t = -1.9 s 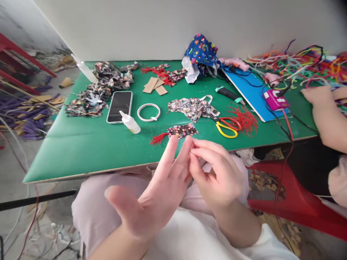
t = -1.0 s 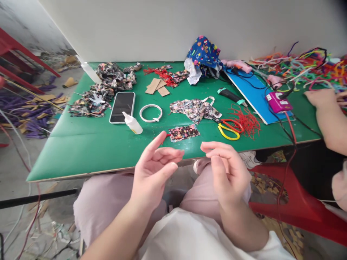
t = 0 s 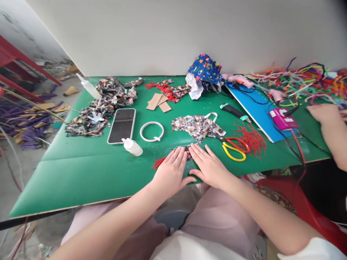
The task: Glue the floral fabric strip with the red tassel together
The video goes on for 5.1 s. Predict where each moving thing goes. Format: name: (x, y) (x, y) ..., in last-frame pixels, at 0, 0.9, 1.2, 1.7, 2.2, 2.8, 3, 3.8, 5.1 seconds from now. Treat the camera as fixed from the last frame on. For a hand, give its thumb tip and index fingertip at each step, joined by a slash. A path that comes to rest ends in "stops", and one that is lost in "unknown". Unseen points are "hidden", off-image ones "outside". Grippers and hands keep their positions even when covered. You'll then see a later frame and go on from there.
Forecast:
black floral fabric strip with red tassel: (186, 152) (186, 152) (178, 158) (178, 157) (181, 156) (186, 149) (188, 158) (183, 147) (174, 139)
left hand: (196, 178)/(187, 153) (168, 160)/(168, 158) (170, 158)/(169, 160) (171, 161)/(169, 153) (169, 156)/(169, 158) (172, 147)/(172, 149) (162, 140)/(165, 144) (184, 149)/(177, 130) (172, 144)/(161, 126)
right hand: (189, 170)/(188, 149) (184, 171)/(182, 152) (184, 166)/(182, 149) (187, 159)/(185, 146) (191, 157)/(189, 147) (195, 149)/(193, 147) (192, 154)/(193, 156) (182, 131)/(181, 108) (176, 143)/(181, 105)

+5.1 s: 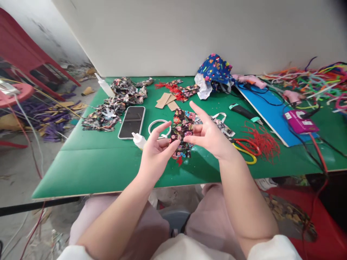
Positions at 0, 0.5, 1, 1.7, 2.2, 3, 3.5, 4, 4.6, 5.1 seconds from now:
black floral fabric strip with red tassel: (182, 135) (183, 135) (173, 128) (166, 135) (162, 133) (160, 132) (159, 133) (157, 135) (143, 150) (141, 147)
left hand: (180, 140)/(170, 122) (180, 142)/(169, 122) (177, 139)/(173, 132) (175, 137)/(175, 134) (173, 137)/(171, 133) (172, 138)/(170, 134) (173, 140)/(171, 136) (171, 141)/(168, 140) (169, 147)/(167, 142) (167, 148)/(161, 142)
right hand: (183, 139)/(190, 103) (181, 129)/(195, 98) (178, 137)/(190, 100) (181, 133)/(186, 104) (178, 132)/(185, 141) (177, 131)/(176, 133) (177, 135)/(176, 135) (178, 136)/(178, 133) (180, 146)/(174, 153) (176, 149)/(173, 148)

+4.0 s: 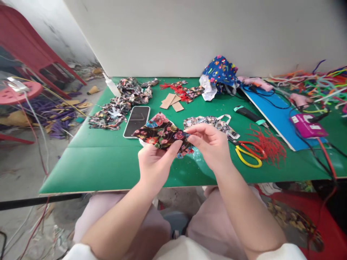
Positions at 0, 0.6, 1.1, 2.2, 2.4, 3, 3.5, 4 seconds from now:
black floral fabric strip with red tassel: (165, 135) (154, 149) (152, 146) (85, 138) (79, 141) (82, 142) (71, 141) (81, 139)
white glue bottle with yellow label: (143, 143) (143, 143) (143, 143) (137, 129) (115, 136) hidden hidden hidden
white glue nozzle cap: (142, 136) (142, 136) (142, 136) (142, 117) (123, 118) (102, 141) (105, 141) (93, 148)
left hand: (178, 141)/(176, 140) (178, 147)/(177, 142) (176, 148)/(171, 142) (96, 129)/(99, 126) (95, 134)/(97, 133) (106, 140)/(102, 140) (98, 139)/(92, 144) (104, 138)/(101, 148)
right hand: (185, 137)/(186, 134) (189, 147)/(184, 153) (186, 149)/(183, 148) (146, 140)/(141, 123) (141, 145)/(115, 109) (102, 171)/(91, 146) (105, 176)/(91, 149) unknown

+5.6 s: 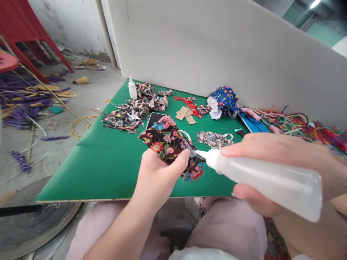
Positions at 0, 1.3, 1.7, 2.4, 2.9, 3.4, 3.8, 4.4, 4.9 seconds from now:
black floral fabric strip with red tassel: (172, 146) (179, 142) (185, 142) (199, 152) stops
white glue bottle with yellow label: (271, 183) (220, 142) (208, 146) (207, 150) (224, 157) (224, 160) (225, 161) (223, 160) (217, 158)
white glue nozzle cap: (211, 157) (212, 136) (213, 135) (213, 135) (233, 138) (239, 134) (242, 136) (238, 138) (250, 130)
left hand: (189, 150)/(189, 151) (189, 143)/(183, 145) (193, 144)/(186, 144) (214, 164)/(204, 137) (232, 166)/(229, 159) (234, 170)/(233, 162) (235, 171)/(236, 159) (236, 169)/(233, 158) (228, 167)/(223, 156)
right hand: (229, 187)/(223, 160) (226, 137)/(217, 139) (209, 147)/(209, 136) (206, 156)/(215, 129) (234, 141)/(224, 140) (249, 136)/(237, 125) (253, 138)/(239, 124) (246, 140)/(237, 124) (259, 132)/(257, 112)

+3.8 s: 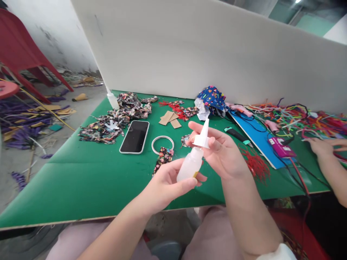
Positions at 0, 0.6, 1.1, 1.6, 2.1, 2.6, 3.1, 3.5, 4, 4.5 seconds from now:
black floral fabric strip with red tassel: (163, 160) (163, 160) (163, 160) (163, 160) (163, 160) (165, 165) (158, 156) (159, 151) (160, 154) (161, 161)
white glue bottle with yellow label: (190, 167) (187, 166) (185, 164) (161, 161) (168, 160) (178, 167) (189, 167) (188, 176) (187, 178) (190, 166)
white glue nozzle cap: (203, 137) (199, 140) (214, 129) (186, 154) (184, 156) (182, 158) stops
left hand: (197, 179)/(204, 164) (197, 177)/(201, 163) (194, 174)/(194, 161) (171, 165)/(169, 156) (176, 169)/(153, 137) (164, 166)/(160, 146) (163, 157)/(158, 145) (166, 152)/(163, 146) (170, 153)/(167, 150) (173, 163)/(170, 160)
right hand: (209, 138)/(195, 125) (203, 141)/(194, 124) (218, 131)/(215, 109) (182, 157)/(183, 142) (163, 168)/(160, 156) (171, 173)/(174, 172) (190, 164)/(182, 157) (177, 189)/(174, 162) (175, 189)/(177, 167) (187, 175)/(183, 158)

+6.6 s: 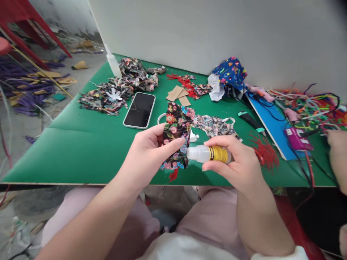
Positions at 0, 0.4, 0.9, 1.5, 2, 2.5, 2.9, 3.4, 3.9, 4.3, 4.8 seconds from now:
black floral fabric strip with red tassel: (176, 136) (180, 139) (178, 136) (173, 141) (174, 153) (187, 155) stops
white glue bottle with yellow label: (210, 154) (214, 148) (231, 146) (233, 127) (238, 127) (251, 124) (210, 138) (212, 140) stops
white glue nozzle cap: (194, 136) (194, 136) (194, 136) (194, 136) (194, 136) (194, 136) (194, 136) (194, 136) (194, 136) (196, 135) (211, 107)
left hand: (186, 140)/(184, 129) (189, 143)/(187, 132) (187, 139)/(185, 129) (182, 145)/(177, 126) (176, 137)/(179, 130) (183, 142)/(188, 128) (185, 142)/(190, 128) (191, 134)/(183, 139) (177, 83)/(178, 79) (199, 144)/(203, 136) (222, 106)/(216, 106)
right hand: (200, 166)/(205, 146) (208, 149)/(209, 140) (245, 153)/(232, 133) (246, 124)/(230, 122) (249, 125)/(231, 123) (260, 120)/(240, 119) (206, 139)/(205, 132) (208, 143)/(207, 135) (209, 146)/(214, 125) (239, 127)/(234, 119) (240, 130)/(230, 121)

